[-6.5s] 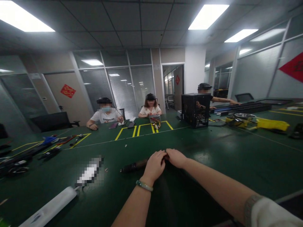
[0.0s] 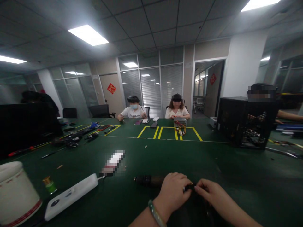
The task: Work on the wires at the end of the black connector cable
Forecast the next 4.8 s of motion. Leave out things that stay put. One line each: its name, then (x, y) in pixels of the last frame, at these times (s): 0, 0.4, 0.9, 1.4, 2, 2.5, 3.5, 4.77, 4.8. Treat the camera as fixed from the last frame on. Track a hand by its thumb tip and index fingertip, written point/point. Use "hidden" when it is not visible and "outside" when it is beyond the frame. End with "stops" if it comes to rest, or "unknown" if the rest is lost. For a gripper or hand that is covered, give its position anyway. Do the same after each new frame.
right hand: (196, 187)/(197, 193) (199, 189)/(198, 192) (203, 191)/(201, 192) (200, 192)/(198, 194) (199, 192)/(197, 196) (199, 193)/(198, 193) (196, 191)/(196, 195) stops

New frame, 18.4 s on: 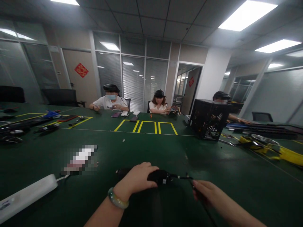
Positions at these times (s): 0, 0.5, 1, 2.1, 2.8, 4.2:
black cylindrical connector with cable: (149, 176) (142, 172) stops
left hand: (158, 187)/(160, 170) (167, 178)/(172, 173) (166, 173)/(168, 172) stops
right hand: (196, 183)/(194, 199) (185, 188)/(183, 182) (173, 174)/(172, 178) (174, 172)/(172, 173) (171, 173)/(170, 177) (171, 173)/(170, 177)

